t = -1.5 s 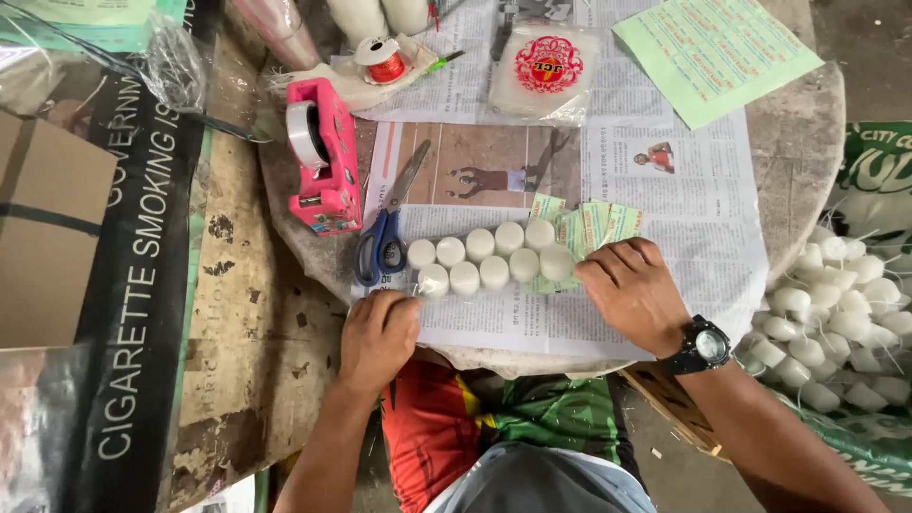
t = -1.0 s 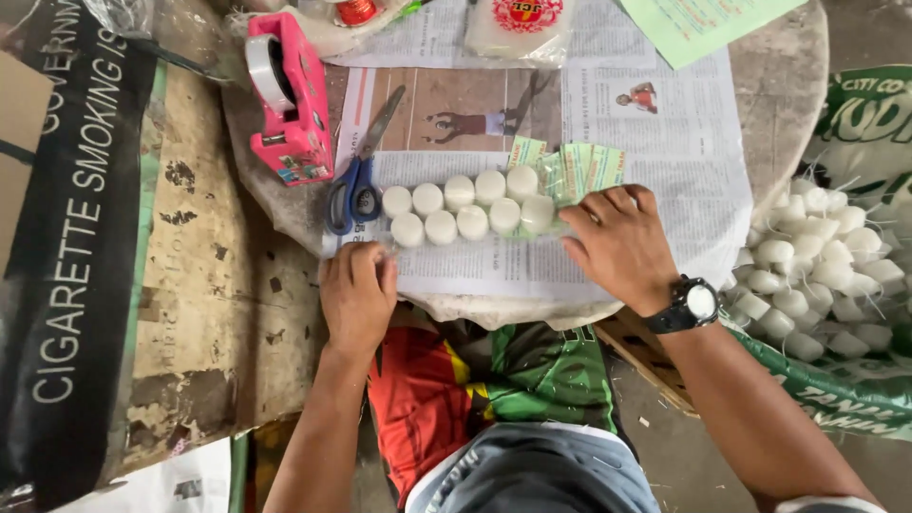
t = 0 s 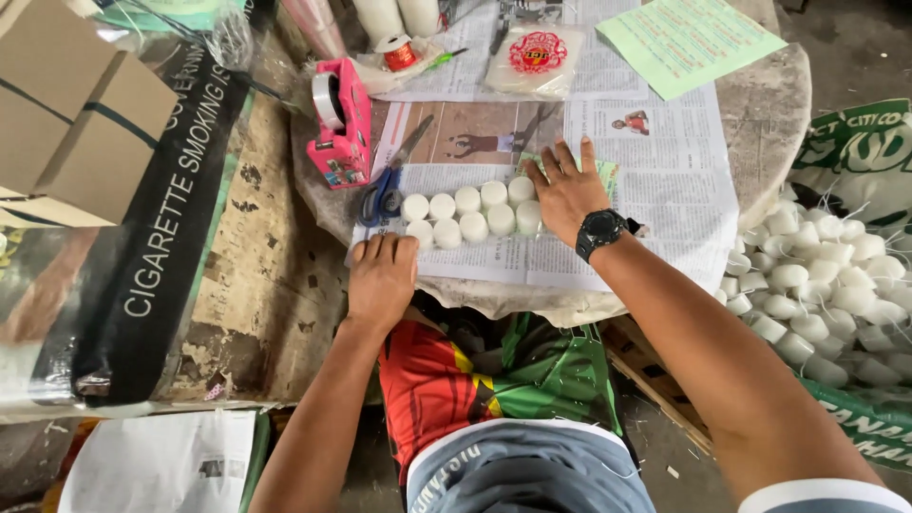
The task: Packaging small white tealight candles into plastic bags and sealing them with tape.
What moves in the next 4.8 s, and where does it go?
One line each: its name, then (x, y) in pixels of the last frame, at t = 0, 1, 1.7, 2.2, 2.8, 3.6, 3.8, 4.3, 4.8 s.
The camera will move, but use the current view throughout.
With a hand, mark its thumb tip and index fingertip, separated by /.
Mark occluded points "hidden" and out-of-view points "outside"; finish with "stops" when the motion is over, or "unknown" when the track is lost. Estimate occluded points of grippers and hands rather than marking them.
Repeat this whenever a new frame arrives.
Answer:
left hand: (413, 248)/(408, 248) (411, 239)/(419, 237) (417, 248)/(421, 246) (419, 252)/(417, 252) (430, 261)/(416, 255) (431, 249)/(424, 240) (431, 243)/(422, 242) (427, 242)/(424, 242) (423, 243)/(429, 239)
right hand: (545, 187)/(529, 161) (538, 209)/(533, 216) (538, 205)/(540, 215) (540, 213)/(543, 224) (545, 227)/(547, 222) (544, 217)/(546, 216) (540, 222)/(544, 208) (538, 211)/(540, 216) (538, 217)/(541, 220)

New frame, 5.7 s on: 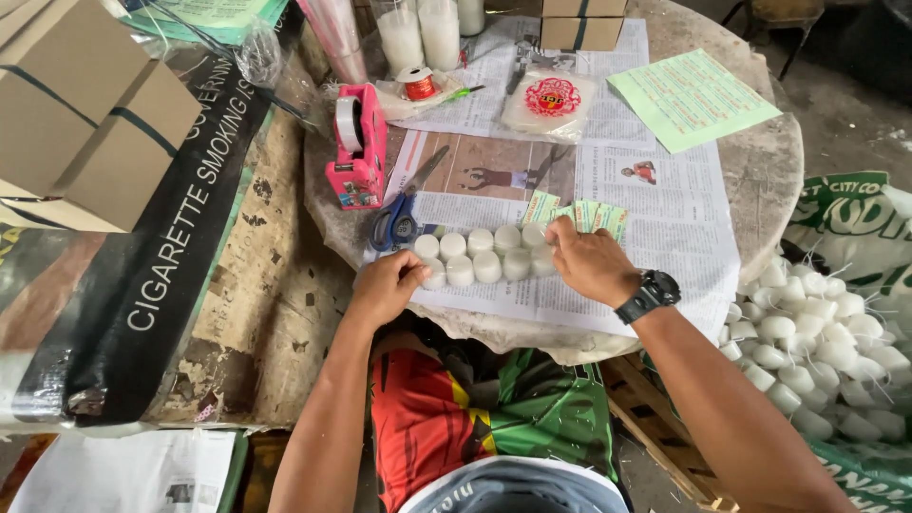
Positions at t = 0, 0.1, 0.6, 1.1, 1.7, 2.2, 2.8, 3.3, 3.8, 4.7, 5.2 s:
clear plastic bag of white tealight candles: (484, 255) (484, 255) (480, 258) (480, 250) (481, 239) (478, 235) (476, 228) (479, 238) (481, 239) (485, 240) (508, 231)
left hand: (427, 271)/(422, 275) (427, 272)/(422, 275) (423, 271)/(418, 273) (419, 256)/(412, 263) (421, 244)/(413, 252) (420, 234)/(401, 252) (409, 233)/(395, 241) (330, 153)/(316, 151) (323, 115)/(329, 120) (524, 251)/(523, 245) (558, 251)/(552, 254)
right hand: (559, 254)/(556, 240) (559, 252)/(551, 228) (535, 252)/(545, 231) (541, 243)/(530, 222) (541, 237)/(534, 216) (537, 236)/(536, 212) (536, 236)/(536, 212) (537, 235)/(537, 213) (541, 235)/(539, 213) (546, 243)/(544, 219) (557, 236)/(556, 215)

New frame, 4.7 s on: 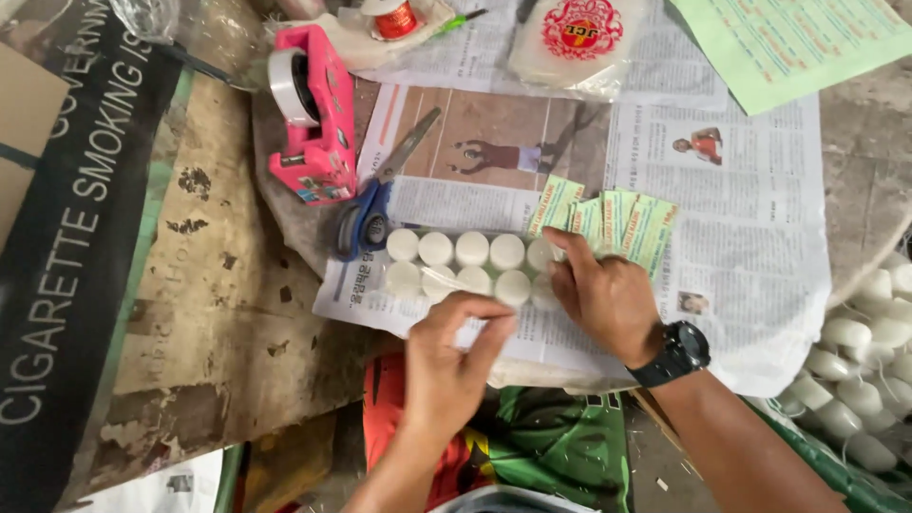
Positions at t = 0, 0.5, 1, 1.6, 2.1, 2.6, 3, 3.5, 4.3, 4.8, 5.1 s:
clear plastic bag of white tealight candles: (472, 266) (497, 277) (490, 276) (487, 278) (481, 285) (472, 284) (468, 282) (462, 280) stops
left hand: (516, 320)/(514, 312) (564, 312)/(556, 314) (541, 291)/(533, 296) (562, 307)/(550, 290) (560, 334)/(548, 288) (461, 312)/(450, 272) (413, 305)/(404, 291) (394, 293)/(387, 294) (396, 283)/(381, 279) (392, 281)/(375, 279) (394, 278)/(371, 281)
right hand: (551, 273)/(550, 239) (566, 273)/(566, 244) (567, 276)/(568, 249) (565, 275)/(565, 246) (560, 278)/(559, 248) (556, 278)/(551, 246) (555, 278)/(549, 249) (551, 277)/(542, 246) (539, 273)/(531, 241) (539, 282)/(537, 250) (539, 281)/(534, 248)

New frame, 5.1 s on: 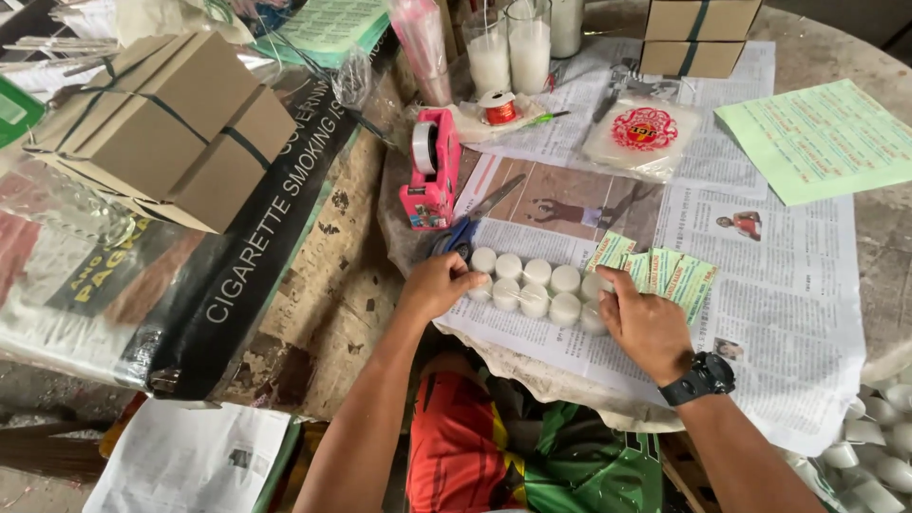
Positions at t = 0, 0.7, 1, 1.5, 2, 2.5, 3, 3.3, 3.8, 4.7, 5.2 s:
left hand: (485, 279)/(465, 282) (413, 234)/(424, 242) (418, 168)/(409, 187) (409, 195)/(416, 200) (398, 216)/(397, 221) (481, 297)/(479, 288) (479, 289)/(477, 279) (481, 290)/(477, 281) (485, 299)/(483, 283) (484, 272)/(469, 276) (462, 257)/(457, 258)

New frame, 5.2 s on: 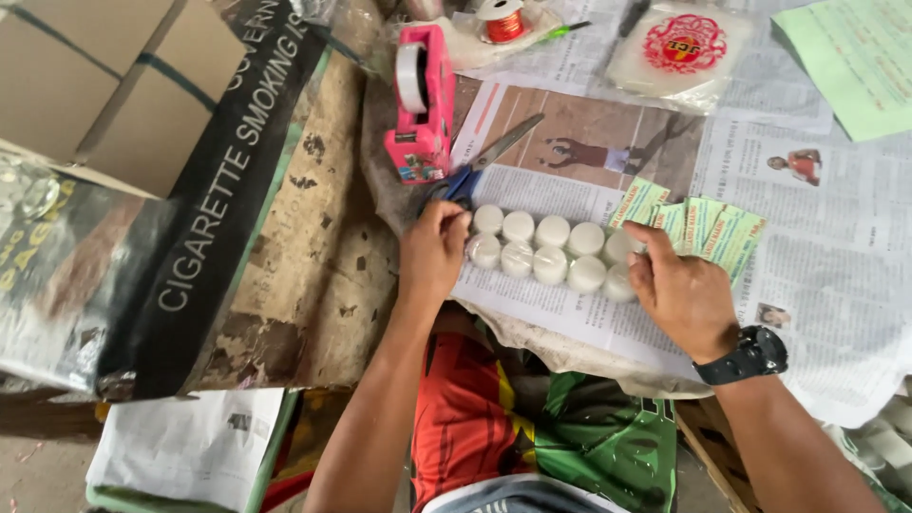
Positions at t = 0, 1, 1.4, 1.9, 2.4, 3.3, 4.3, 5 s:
clear plastic bag of white tealight candles: (550, 249) (548, 250) (549, 253) (551, 253) (561, 256) (557, 248) (555, 249) (572, 241)
left hand: (467, 215)/(461, 216) (409, 119)/(399, 139) (390, 145)/(395, 142) (405, 211)/(407, 217) (548, 270)/(550, 268) (555, 284)/(563, 252) (533, 272)/(529, 221) (504, 228)/(512, 188)
right hand: (634, 263)/(632, 232) (631, 266)/(627, 234) (635, 264)/(628, 233) (634, 267)/(635, 236) (645, 266)/(644, 235) (641, 259)/(640, 227) (634, 266)/(633, 234) (650, 300)/(640, 270)

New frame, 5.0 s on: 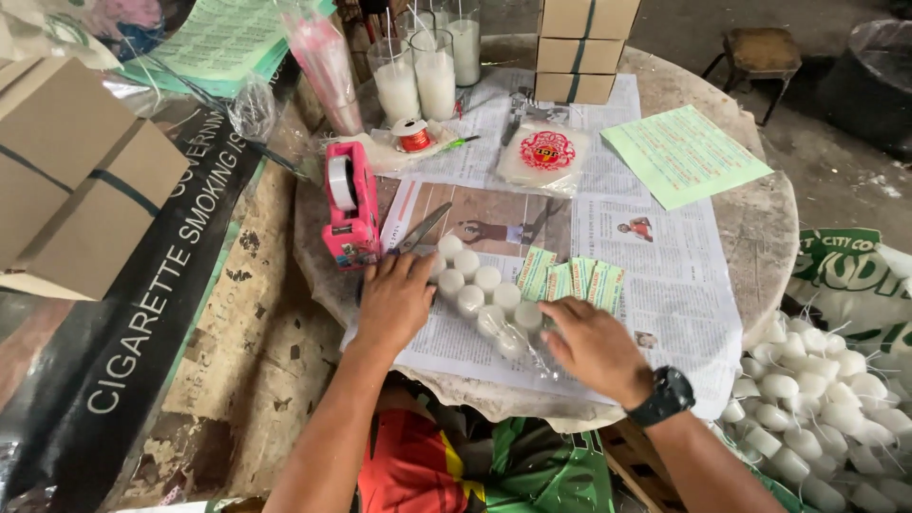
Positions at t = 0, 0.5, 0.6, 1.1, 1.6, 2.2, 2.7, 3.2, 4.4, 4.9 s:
clear plastic bag of white tealight candles: (486, 295) (480, 300) (478, 304) (477, 304) (475, 295) (467, 298) (469, 298) (471, 298) (471, 300) (469, 305)
left hand: (431, 292)/(433, 258) (466, 395)/(454, 365) (476, 408)/(459, 381) (476, 392)/(478, 378) (474, 373)/(470, 362) (464, 376)/(472, 372) (477, 371)/(471, 377) (482, 374)/(471, 375) (477, 372)/(470, 376) (470, 373)/(460, 375)
right hand: (550, 333)/(540, 311) (536, 380)/(523, 345) (528, 383)/(521, 350) (515, 409)/(515, 375) (487, 380)/(487, 364) (477, 382)/(487, 376) (508, 358)/(496, 354) (498, 367)/(499, 370) (495, 370)/(498, 364) (478, 383)/(482, 366)

